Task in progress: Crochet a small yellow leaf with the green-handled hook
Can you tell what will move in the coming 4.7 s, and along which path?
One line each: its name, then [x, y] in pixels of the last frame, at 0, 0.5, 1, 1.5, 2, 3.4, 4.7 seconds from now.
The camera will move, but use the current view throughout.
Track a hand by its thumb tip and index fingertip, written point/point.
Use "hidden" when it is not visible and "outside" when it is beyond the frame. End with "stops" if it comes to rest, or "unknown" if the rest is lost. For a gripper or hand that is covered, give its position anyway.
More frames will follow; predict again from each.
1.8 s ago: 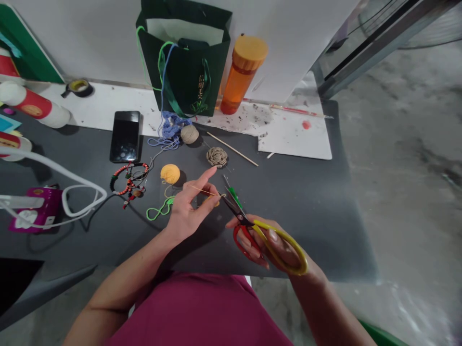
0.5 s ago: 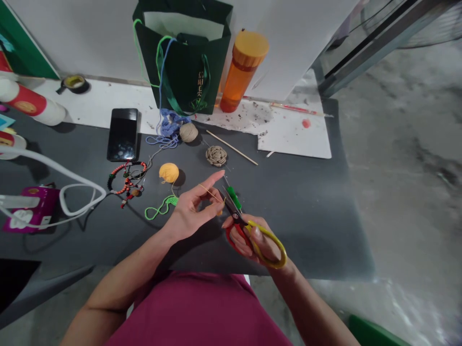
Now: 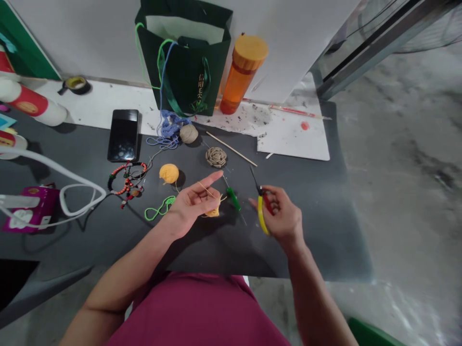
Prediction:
red and yellow handled scissors: [263, 202] [281, 189] stops
small yellow crocheted leaf: [213, 210] [215, 211] [214, 208] [216, 203] [219, 198] [220, 202] [224, 202]
left hand: [222, 201]/[223, 174] [224, 203]/[225, 176] [224, 198]/[225, 175] [221, 192]/[220, 171] [215, 187]/[211, 171] [228, 203]/[220, 174] [198, 200]/[211, 194]
right hand: [251, 200]/[255, 192] [248, 192]/[242, 188] [224, 196]/[225, 203] [229, 194]/[230, 199] [232, 193]/[232, 200] [229, 189]/[224, 197] [236, 204]/[230, 205]

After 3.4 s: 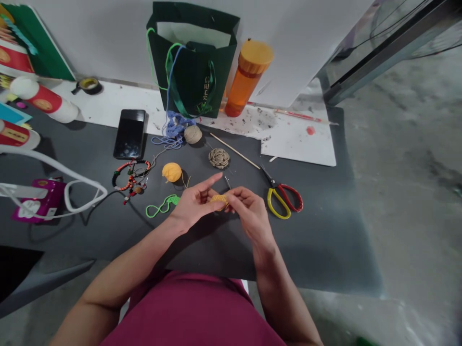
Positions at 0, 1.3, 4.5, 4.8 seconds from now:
dark green paper bag: [193, 63] [193, 63] [191, 77] [201, 72]
light green yarn strand: [170, 55] [170, 55] [170, 55] [171, 82]
left hand: [228, 203]/[222, 174] [199, 200]/[212, 194] [186, 94]/[187, 85] [199, 52]/[193, 13]
right hand: [230, 189]/[225, 198] [237, 205]/[230, 206] [206, 105]/[203, 108] [208, 89]/[205, 86]

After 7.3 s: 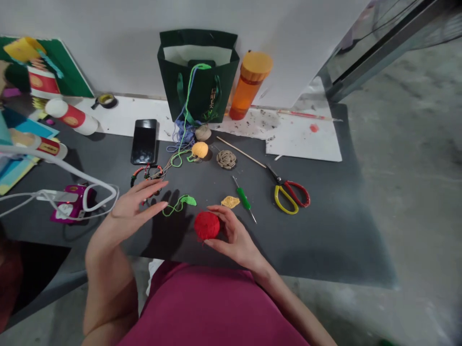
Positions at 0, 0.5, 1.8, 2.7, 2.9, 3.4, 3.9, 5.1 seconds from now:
small yellow crocheted leaf: [230, 202] [230, 202] [230, 202] [230, 202] [230, 202] [230, 202] [226, 199] [219, 177]
red yarn ball: [206, 226] [205, 205] [191, 176] [186, 173] stops
left hand: [164, 199]/[164, 185] [206, 203]/[212, 190] [193, 183]/[196, 163] [227, 209]/[223, 216] [213, 207]/[211, 217] [215, 246]/[204, 253] [218, 205]/[206, 213] [218, 178]/[217, 178]
right hand: [203, 243]/[206, 211] [206, 223]/[214, 192] [349, 336]/[288, 311] [254, 191]/[255, 203] [266, 206]/[265, 215] [238, 198]/[236, 200] [230, 198]/[231, 201] [226, 152]/[235, 159]

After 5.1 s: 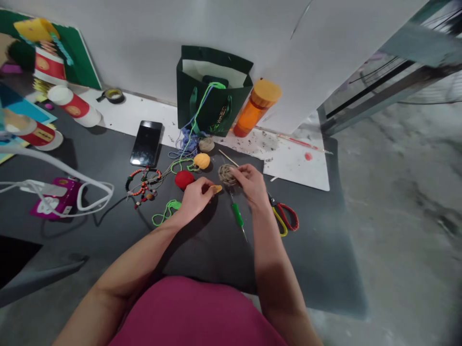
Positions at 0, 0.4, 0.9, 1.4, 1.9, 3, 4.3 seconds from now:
round brown crocheted piece: [228, 175] [229, 190] [229, 192] [231, 193] [239, 188] [231, 193] [236, 191]
left hand: [216, 190]/[214, 189] [220, 180]/[222, 188] [216, 173]/[223, 192] [228, 198]/[225, 198] [224, 189]/[216, 189] [210, 173]/[217, 189] [219, 186]/[215, 182]
right hand: [228, 166]/[235, 174] [232, 182]/[235, 186] [233, 185]/[237, 188] [236, 185]/[235, 187] [244, 182]/[235, 185] [234, 188]/[231, 187] [242, 186]/[239, 185]

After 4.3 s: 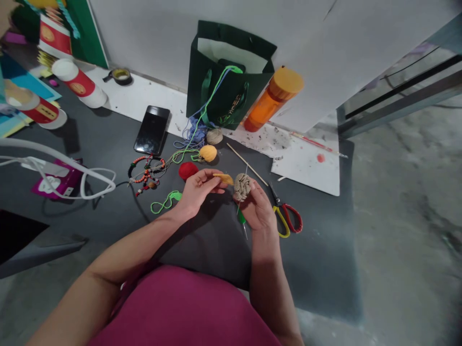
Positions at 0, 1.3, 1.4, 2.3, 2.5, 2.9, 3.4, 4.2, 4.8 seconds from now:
small yellow crocheted leaf: [225, 179] [220, 179] [222, 180] [223, 182] [223, 183] [224, 182] [223, 181] [222, 179] [230, 169]
round brown crocheted piece: [243, 186] [241, 185] [238, 185] [235, 186] [234, 186] [236, 184] [236, 171] [233, 179] [240, 169]
left hand: [226, 180]/[221, 175] [225, 178]/[217, 177] [227, 178]/[216, 178] [218, 169]/[223, 177] [225, 176]/[226, 177] [224, 176]/[225, 173] [218, 173]/[221, 167] [232, 182]/[230, 177] [211, 155]/[218, 147]
right hand: [249, 182]/[245, 180] [246, 182]/[240, 179] [244, 183]/[239, 179] [241, 183]/[242, 180] [240, 182]/[242, 180] [238, 182]/[240, 179] [235, 165]/[240, 165] [235, 174]/[235, 172] [242, 163]/[242, 163]

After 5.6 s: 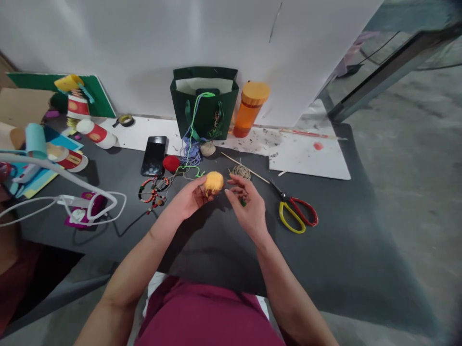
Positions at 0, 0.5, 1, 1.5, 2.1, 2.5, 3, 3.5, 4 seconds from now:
yellow yarn ball: [214, 182] [215, 184] [217, 186] [217, 189] [216, 189] [220, 195] [235, 196] [225, 195] [195, 184]
left hand: [208, 176]/[213, 179] [214, 185]/[212, 179] [215, 188]/[216, 181] [213, 189]/[214, 184] [220, 201]/[212, 177] [219, 206]/[218, 179] [195, 199]/[193, 212] unknown
right hand: [226, 190]/[227, 177] [219, 195]/[225, 196] [225, 193]/[228, 194] [225, 202]/[228, 206] [227, 195]/[227, 189] [218, 202]/[221, 188] [231, 197]/[227, 190] [220, 201]/[216, 186] [214, 209]/[210, 198]

